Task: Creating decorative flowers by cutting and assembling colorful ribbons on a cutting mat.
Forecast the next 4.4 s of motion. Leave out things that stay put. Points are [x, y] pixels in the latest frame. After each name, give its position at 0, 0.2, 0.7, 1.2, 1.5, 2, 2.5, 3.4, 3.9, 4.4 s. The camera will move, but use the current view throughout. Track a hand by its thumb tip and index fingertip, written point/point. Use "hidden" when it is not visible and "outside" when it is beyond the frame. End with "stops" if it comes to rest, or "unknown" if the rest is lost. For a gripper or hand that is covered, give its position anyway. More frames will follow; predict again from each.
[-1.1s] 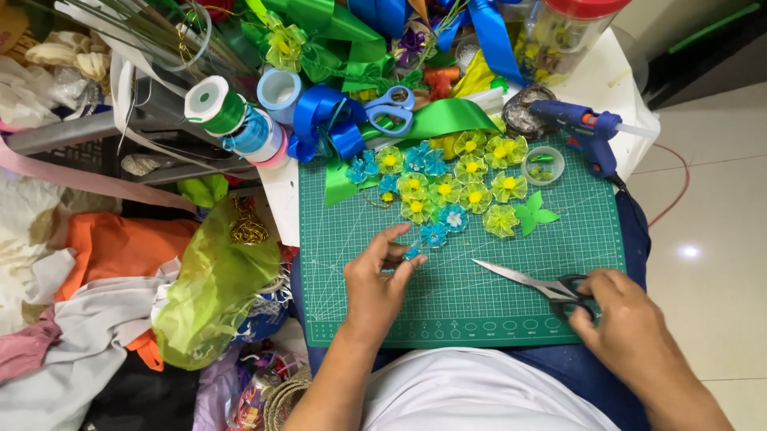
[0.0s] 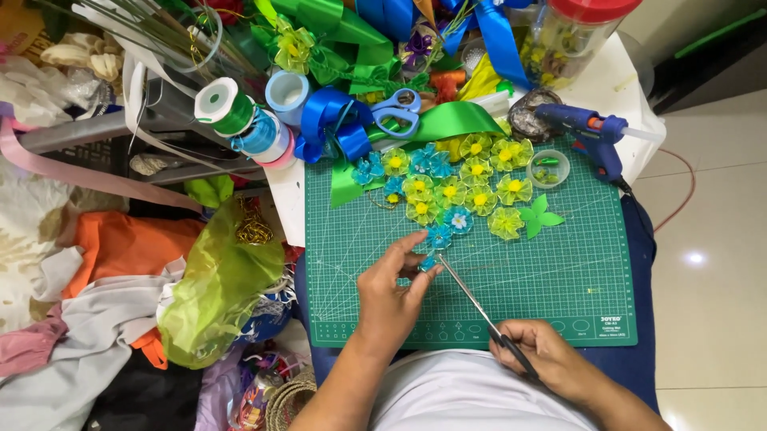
black-handled scissors: [494, 329] [492, 328] [498, 321] [481, 303] stops
small blue ribbon flower: [428, 262] [426, 263] [409, 257] [429, 272] [458, 275] [453, 263] [440, 246] [444, 237] [448, 245] [447, 251]
left hand: [437, 271]/[422, 233] [437, 271]/[422, 233] [421, 266]/[406, 239] [426, 279]/[422, 238] [452, 295]/[455, 259] [441, 264]/[420, 221] [427, 248]/[402, 211] [437, 250]/[411, 211] [449, 265]/[417, 216] [438, 256]/[418, 219]
right hand: [497, 355]/[498, 361] [493, 356]/[495, 361] [526, 347]/[538, 338] [481, 310]/[481, 275] [464, 286]/[464, 266] [456, 284]/[451, 251] [458, 262]/[459, 262] [454, 260]/[453, 257] stops

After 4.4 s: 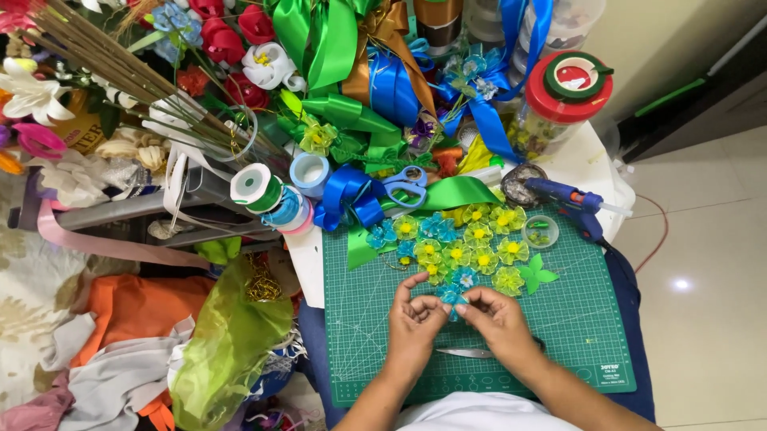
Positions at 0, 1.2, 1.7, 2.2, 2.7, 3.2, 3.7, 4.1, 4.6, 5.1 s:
small blue ribbon flower: [454, 304] [422, 279] [401, 264] stops
left hand: [447, 309]/[427, 275] [420, 287]/[415, 270] [401, 266]/[392, 243] [506, 329]/[502, 319] [511, 323]/[508, 320] [508, 310]/[512, 291] [482, 288]/[483, 288] [476, 292]/[476, 290] [474, 300]/[478, 295] [381, 283]/[385, 285]
right hand: [461, 312]/[458, 307] [507, 287]/[502, 280] [532, 319]/[534, 309] [533, 308]/[536, 313] [542, 317]/[542, 322] [526, 316]/[529, 309] [523, 300]/[522, 293] [500, 305]/[497, 302] [491, 310]/[490, 309] [506, 339]/[504, 344]

